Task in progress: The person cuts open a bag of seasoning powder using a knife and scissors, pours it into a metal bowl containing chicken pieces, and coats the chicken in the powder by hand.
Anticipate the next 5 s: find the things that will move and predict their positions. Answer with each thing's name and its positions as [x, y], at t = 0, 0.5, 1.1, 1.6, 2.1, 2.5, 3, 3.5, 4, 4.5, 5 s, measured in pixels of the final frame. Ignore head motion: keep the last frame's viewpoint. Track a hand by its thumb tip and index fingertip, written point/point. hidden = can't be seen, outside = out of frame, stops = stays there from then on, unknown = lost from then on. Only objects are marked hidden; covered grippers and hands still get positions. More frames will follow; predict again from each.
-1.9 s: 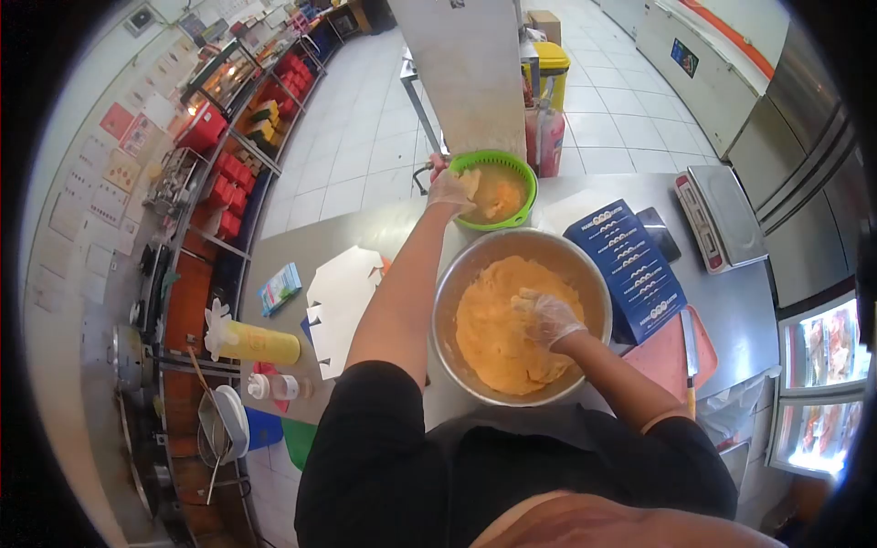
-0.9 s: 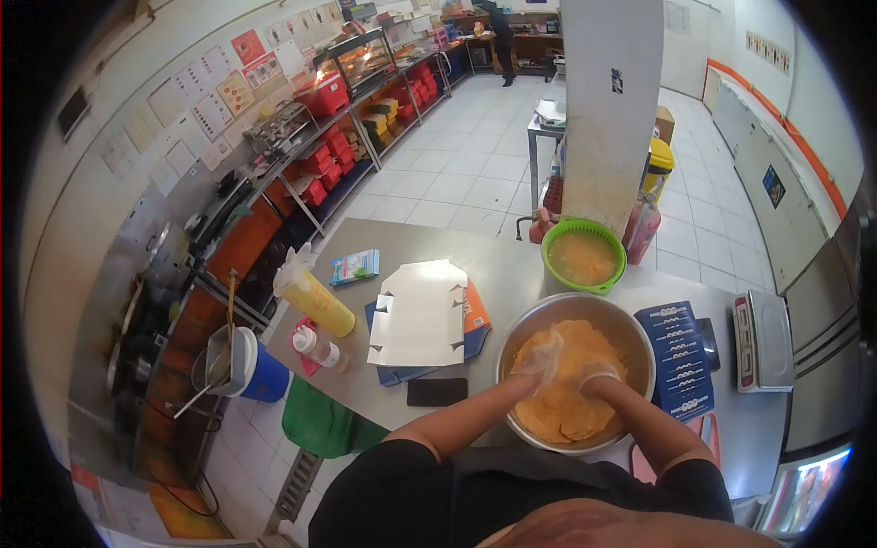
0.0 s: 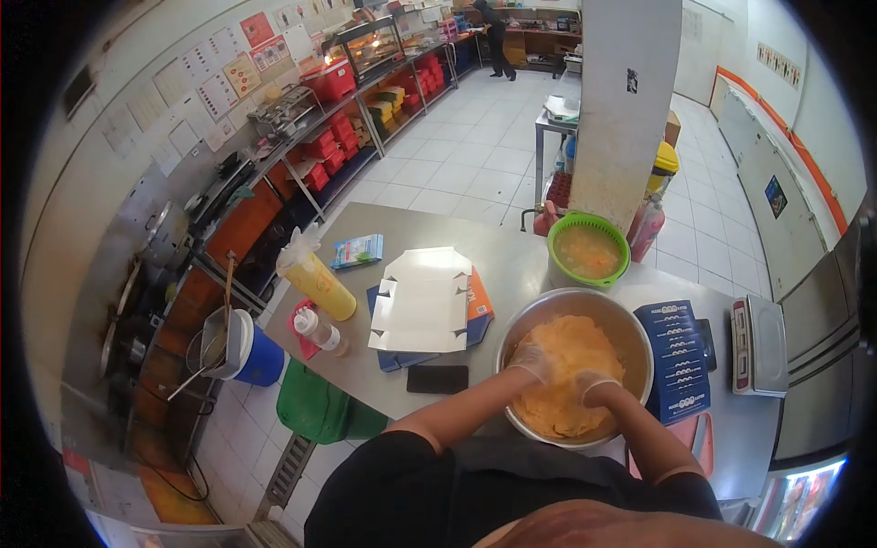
floured chicken piece: hidden hidden [582, 356] [582, 353] [592, 329] [595, 243] [591, 239] [603, 248] hidden hidden hidden
floured chicken piece: hidden hidden hidden [555, 348] [553, 338] [546, 350] [548, 353] [577, 259] [583, 248] hidden hidden
left hand: [559, 357]/[550, 346] [545, 372]/[539, 361] [557, 360]/[553, 356] [557, 360]/[554, 355] [549, 351]/[547, 349] [548, 362]/[548, 358] [550, 363]/[551, 357] [570, 255]/[569, 257] [579, 239]/[575, 236] [578, 331]/[582, 329] [561, 333]/[575, 333]
right hand: [569, 399]/[575, 388] [581, 407]/[580, 399] [579, 360]/[584, 358] [580, 351]/[585, 351] [592, 324]/[597, 327] [602, 243]/[603, 239] [589, 235]/[586, 225] [598, 375]/[592, 356] [602, 384]/[597, 364] [570, 354]/[565, 347] [580, 337]/[560, 338]

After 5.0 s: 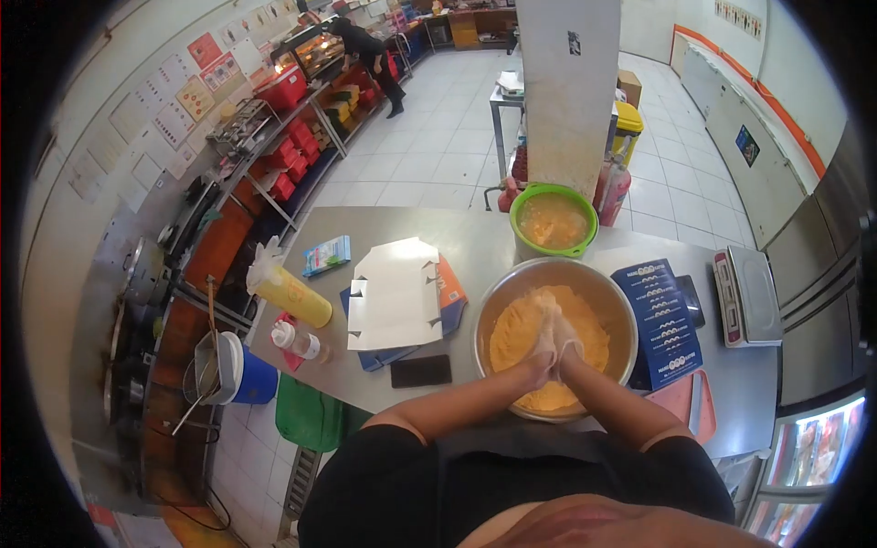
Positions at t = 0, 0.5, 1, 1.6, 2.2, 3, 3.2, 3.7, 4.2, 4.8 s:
green plastic colander: [554, 221] [554, 221] [554, 221] [554, 220] [556, 221] [553, 214] [556, 211] [561, 205] [567, 182] [564, 183]
pile of chicken pieces: [551, 226] [551, 226] [551, 226] [551, 226] [554, 228] [551, 221] [556, 217] [564, 208] [570, 184] [567, 186]
left hand: [532, 310]/[548, 307] [530, 307]/[542, 308] [533, 292]/[554, 299] [519, 297]/[540, 304] [531, 311]/[539, 303] [527, 307]/[537, 301] [507, 295]/[533, 287] [499, 291]/[531, 284] stops
right hand: [553, 311]/[535, 314] [567, 293]/[560, 291] [535, 299]/[534, 310] [578, 241]/[565, 252] [593, 232]/[590, 240] [580, 224]/[575, 228] [583, 244]/[587, 247] [591, 248]/[593, 247] [594, 219]/[593, 220] [591, 221]/[594, 222]

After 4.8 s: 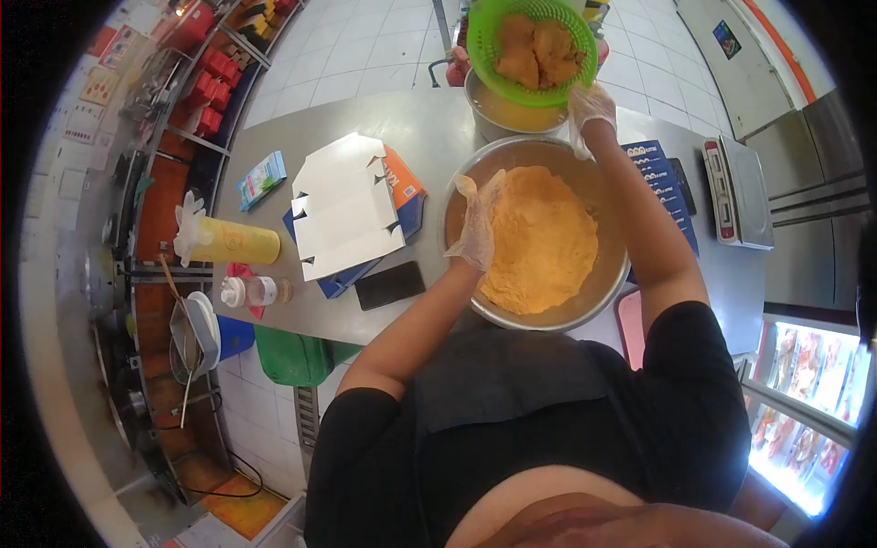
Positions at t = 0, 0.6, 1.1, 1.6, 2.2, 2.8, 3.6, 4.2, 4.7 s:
green plastic colander: [532, 49] [543, 24] [533, 52] [542, 52] [549, 171] [535, 116] [520, 94] stops
pile of chicken pieces: [537, 52] [543, 24] [538, 61] [548, 61] [537, 214] [535, 263] [536, 263] [542, 266] [537, 243]
left hand: [468, 187]/[506, 176] [475, 188]/[504, 178] [472, 189]/[504, 177] [476, 192]/[502, 180] [490, 191]/[493, 182] [498, 185]/[502, 186] [501, 167]/[505, 184] [493, 216]/[514, 227] [485, 189]/[523, 199]
right hand: [571, 93]/[574, 95] [582, 70]/[583, 80] [576, 84]/[581, 91] [581, 87]/[584, 95] [600, 211]/[598, 204] [594, 143]/[595, 134] [519, 191]/[521, 188] [547, 209]/[544, 213] [551, 196]/[559, 206]

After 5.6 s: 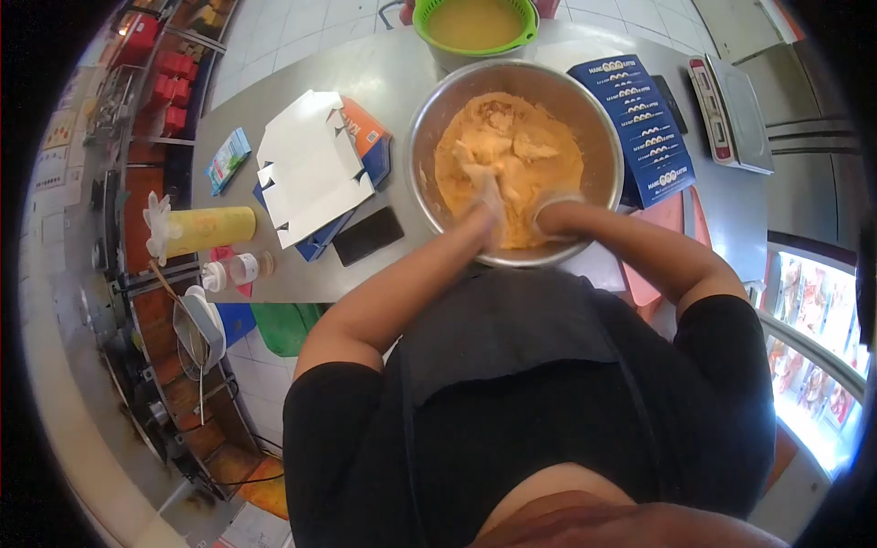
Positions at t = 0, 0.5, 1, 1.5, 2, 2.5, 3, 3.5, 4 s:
left hand: [485, 167]/[519, 177] [472, 168]/[507, 173] [446, 124]/[484, 134] [447, 117]/[491, 132] [460, 107]/[478, 114] [479, 150]/[510, 155] [454, 137]/[495, 142] [449, 150]/[496, 150] [477, 164]/[515, 180]
right hand: [538, 228]/[540, 224] [517, 196]/[510, 189] [513, 99]/[517, 97] [544, 111]/[547, 113] [479, 115]/[482, 114] [538, 116]/[535, 127] [532, 128]/[536, 133] [526, 134]/[517, 147] [503, 233]/[502, 223]

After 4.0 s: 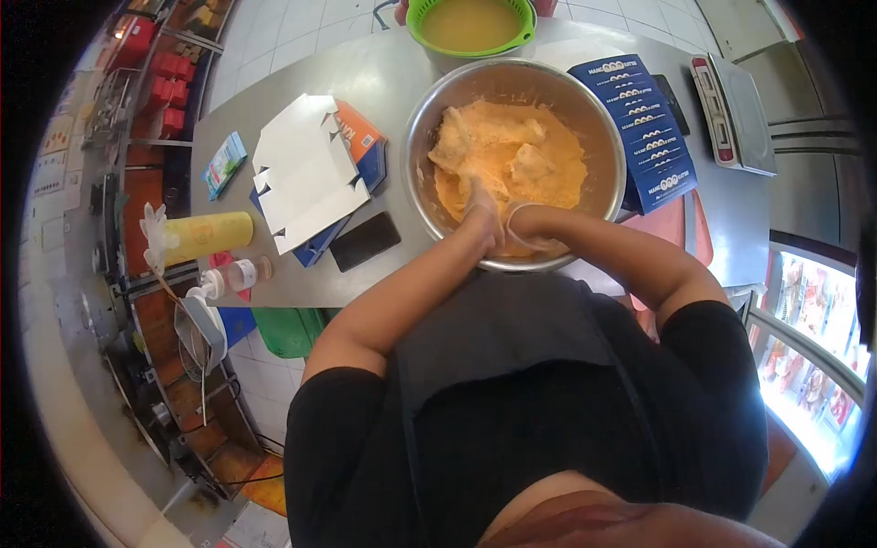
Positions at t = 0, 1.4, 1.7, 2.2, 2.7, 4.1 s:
pile of chicken pieces: [496, 151] [488, 165] [503, 180] [501, 162] [496, 161] [506, 183]
left hand: [473, 170]/[513, 185] [443, 115]/[482, 120] [457, 145]/[490, 161] [461, 133]/[506, 150] [498, 159]/[523, 176] [465, 140]/[511, 164]
right hand: [500, 239]/[500, 228] [487, 104]/[482, 112] [516, 133]/[516, 140] [518, 144]/[514, 140] [513, 181]/[508, 179] [538, 140]/[541, 140]

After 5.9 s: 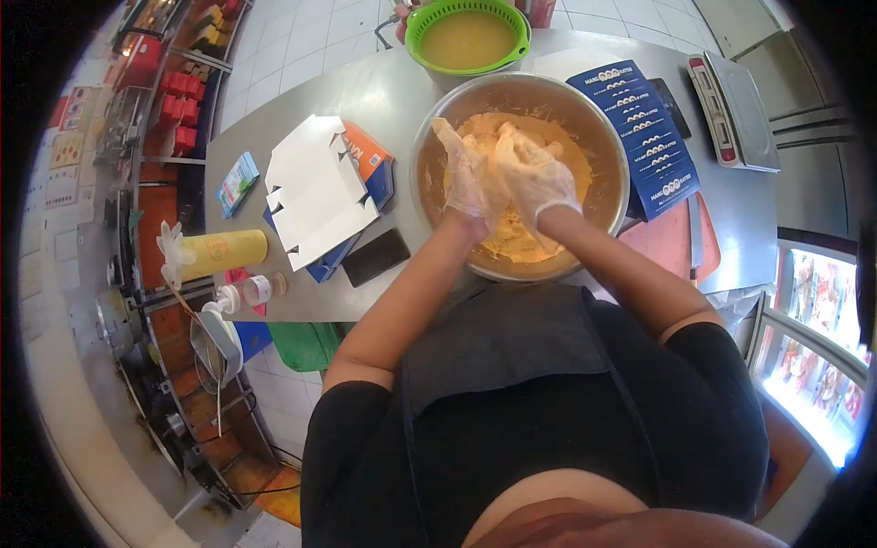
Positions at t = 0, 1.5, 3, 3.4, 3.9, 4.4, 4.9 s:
pile of chicken pieces: [504, 167] [516, 201] [511, 180] hidden hidden hidden hidden
left hand: [438, 134]/[509, 130] [454, 138]/[491, 129] [483, 156]/[482, 155] [484, 134]/[509, 125] [485, 134]/[530, 125] [496, 129]/[539, 116] [510, 152]/[523, 129]
right hand: [511, 170]/[503, 151] [520, 167]/[519, 143] [538, 157]/[525, 144] [488, 162]/[484, 150] [510, 139]/[505, 119] [527, 134]/[521, 95] [518, 166]/[517, 132]

